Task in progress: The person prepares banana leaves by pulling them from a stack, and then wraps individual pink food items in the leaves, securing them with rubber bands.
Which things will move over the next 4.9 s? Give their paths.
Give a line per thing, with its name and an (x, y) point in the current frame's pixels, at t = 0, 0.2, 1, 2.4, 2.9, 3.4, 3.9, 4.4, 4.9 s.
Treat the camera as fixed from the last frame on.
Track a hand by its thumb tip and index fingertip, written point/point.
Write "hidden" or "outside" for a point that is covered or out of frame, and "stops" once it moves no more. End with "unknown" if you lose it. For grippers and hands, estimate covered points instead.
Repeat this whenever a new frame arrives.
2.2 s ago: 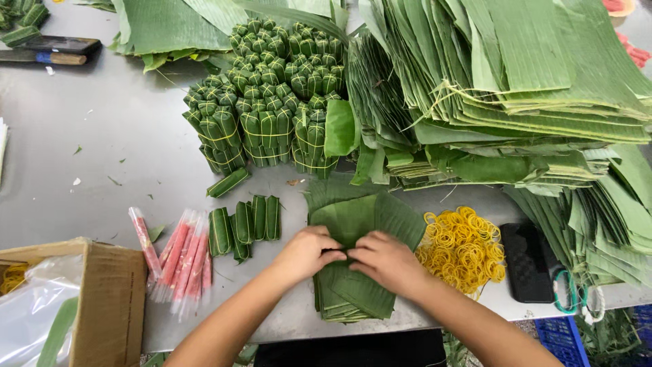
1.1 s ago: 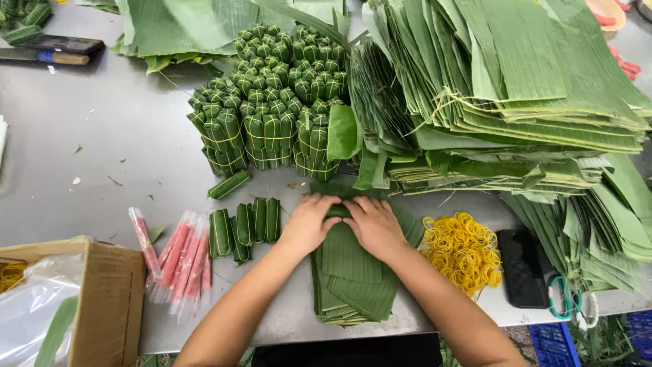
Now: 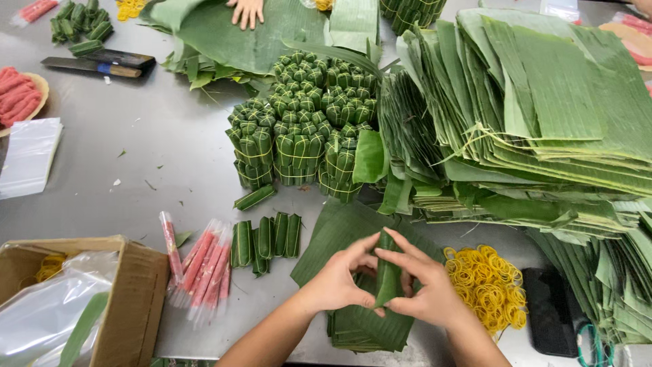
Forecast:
pink sausage in plastic sleeve: hidden hidden hidden (375, 249) (376, 241) (447, 249) (386, 262) (366, 278) (378, 311)
banana leaf wrap: (387, 269) (368, 268) (339, 280) (446, 226) stops
dark green banana leaf sheet: hidden hidden (280, 216) (274, 204) (291, 201) (372, 261) (362, 260) (361, 255) (361, 255)
left hand: (381, 305)/(381, 236) (382, 282)/(372, 254) (329, 331)/(319, 275) (265, 236)/(217, 211) (259, 223)/(259, 208) (365, 349)/(373, 341) (356, 284)/(338, 243) (364, 299)/(362, 277) (378, 300)/(381, 283)
right hand: (390, 302)/(381, 254) (363, 305)/(360, 278) (387, 280)/(388, 270) (425, 278)/(432, 254) (384, 258)/(383, 233) (440, 262)/(446, 248) (389, 272)/(387, 260) (374, 289)/(374, 280) (413, 244)/(416, 232)

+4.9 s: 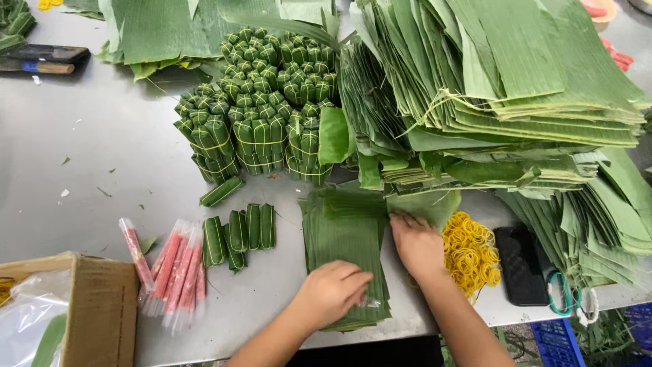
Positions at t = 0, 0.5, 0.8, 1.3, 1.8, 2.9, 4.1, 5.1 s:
pink sausage in plastic sleeve: (362, 300) (352, 297) (352, 297) (360, 300) (346, 270) hidden hidden hidden
banana leaf wrap: (426, 206) (345, 226) (362, 230) (338, 229) (342, 228) (342, 242) (338, 237) (360, 256)
dark green banana leaf sheet: (344, 245) (344, 245) (344, 245) (344, 245) (344, 245) (344, 245) (350, 282) (349, 285)
left hand: (363, 287)/(364, 270) (339, 242)/(346, 234) (352, 251)/(349, 228) (346, 287)/(347, 266) (335, 293)/(346, 264) (338, 264)/(336, 250) (343, 323)/(345, 300) (351, 266)/(348, 261)
right hand: (394, 225)/(397, 213) (364, 267)/(365, 254) (368, 245)/(361, 232) (354, 249)/(361, 223) (365, 285)/(363, 274) (350, 264)/(348, 252) (349, 249)/(347, 234) (362, 272)/(365, 253)

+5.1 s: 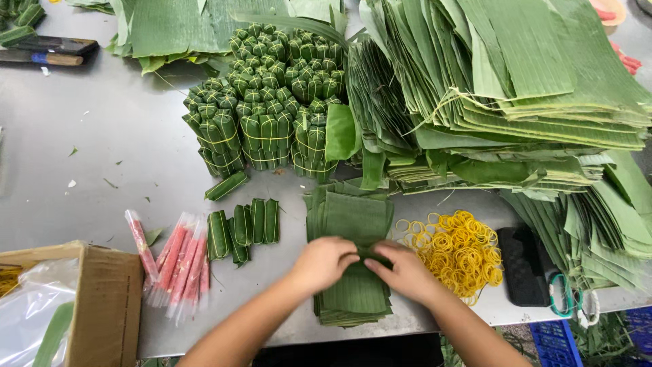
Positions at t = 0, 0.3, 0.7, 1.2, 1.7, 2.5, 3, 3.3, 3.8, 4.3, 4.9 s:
banana leaf wrap: (365, 253) (359, 254) (363, 247) (357, 234) (351, 215) (376, 244) (370, 255) (374, 261) (380, 260) (365, 256) (376, 276)
left hand: (355, 263)/(352, 258) (355, 258)/(352, 250) (356, 254)/(352, 245) (355, 243)/(349, 235) (350, 226)/(347, 212) (373, 251)/(385, 231) (371, 258)/(374, 225) (368, 262)/(372, 229) (363, 290)/(363, 226) (371, 277)/(369, 238) (366, 274)/(381, 260)
right hand: (366, 268)/(369, 250) (364, 281)/(365, 262) (366, 257)/(365, 241) (361, 244)/(362, 232) (360, 226)/(359, 213) (389, 247)/(382, 226) (464, 245)/(485, 233) (374, 299)/(381, 249) (374, 299)/(376, 242) (370, 280)/(367, 248) (363, 284)/(361, 264)

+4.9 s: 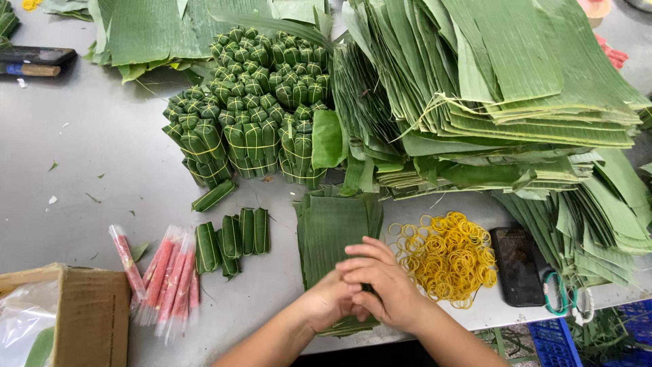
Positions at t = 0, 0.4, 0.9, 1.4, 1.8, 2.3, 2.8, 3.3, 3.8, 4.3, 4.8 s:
banana leaf wrap: (364, 288) (360, 285) (360, 289) (366, 300) (344, 279) (345, 286) (337, 276) (337, 275) (343, 253) (283, 272) (250, 244)
yellow rubber band: hidden hidden hidden hidden hidden (361, 269) (337, 283) (336, 276) (355, 248) hidden hidden
large banana leaf sheet: (514, 51) (514, 51) (514, 51) (514, 51) (514, 51) (514, 51) (514, 51) (514, 51) (514, 51) (514, 51) (499, 49)
left hand: (354, 284)/(371, 267) (348, 310)/(362, 257) (364, 316)/(356, 256) (360, 330)/(365, 266) (352, 312)/(342, 247) (346, 332)/(348, 255) (334, 308)/(337, 244) (358, 283)/(318, 245) (352, 285)/(339, 218) (280, 307)/(282, 240) (268, 274)/(263, 233)
right hand: (351, 296)/(348, 276) (370, 263)/(361, 261) (367, 262)/(357, 256) (375, 268)/(356, 273) (383, 251)/(384, 245) (368, 269)/(359, 269) (343, 316)/(355, 313) (384, 259)/(358, 229) (352, 268)/(342, 234) (399, 232)/(397, 229) (512, 107)/(521, 85)

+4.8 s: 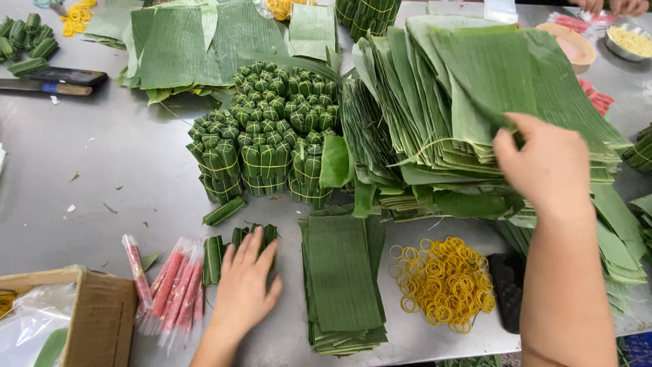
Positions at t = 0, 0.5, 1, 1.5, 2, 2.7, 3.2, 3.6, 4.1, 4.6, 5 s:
large banana leaf sheet: (494, 82) (354, 192) (365, 219) (268, 215) (320, 231) (288, 235) (254, 206) (360, 262) (351, 304) (359, 307) (392, 237)
left hand: (277, 278)/(275, 239) (329, 222)/(337, 207) (322, 232)/(330, 221) (268, 218)/(293, 207) (318, 246)/(327, 233) (312, 240)/(322, 217) (263, 209)/(276, 185) (361, 291)/(379, 277) (357, 280)/(370, 279) (367, 314)/(359, 310) (355, 336)/(363, 303)
right hand: (506, 131)/(513, 112) (355, 303)/(359, 285) (369, 270)/(375, 249) (382, 304)/(371, 260) (370, 268)/(361, 270) (356, 282)/(362, 265) (462, 360)/(461, 363) (414, 301)/(402, 277) (365, 338)/(353, 312) (368, 308)/(363, 298) (411, 269)/(404, 256)

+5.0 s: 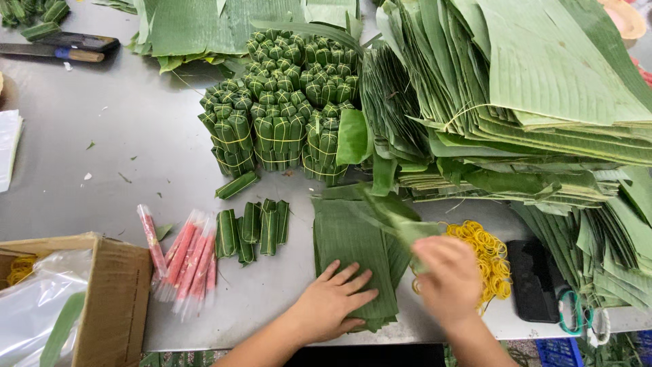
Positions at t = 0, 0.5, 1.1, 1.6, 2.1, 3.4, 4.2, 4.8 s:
pink sausage in plastic sleeve: (152, 241) (152, 241) (152, 241) (152, 241) (152, 241) (342, 268) (355, 264) hidden
banded banana leaf parcel: (236, 186) (236, 186) (236, 186) (236, 186) (234, 184) (269, 227) stops
large banana leaf sheet: (402, 226) (382, 243) (353, 236) (355, 238) (355, 239) (358, 230) (360, 237) (360, 249)
left hand: (361, 324)/(370, 291) (341, 286)/(332, 262) (343, 300)/(341, 258) (302, 267)/(298, 261) (241, 198)/(224, 185) (338, 268)/(345, 264) (344, 284)/(341, 263) (352, 265)/(356, 251)
right hand: (421, 260)/(414, 246) (407, 260)/(405, 252) (386, 226)/(382, 222) (346, 288)/(335, 269) (341, 289)/(337, 272) (368, 283)/(362, 278) (362, 292)/(365, 268) (363, 267)/(366, 249)

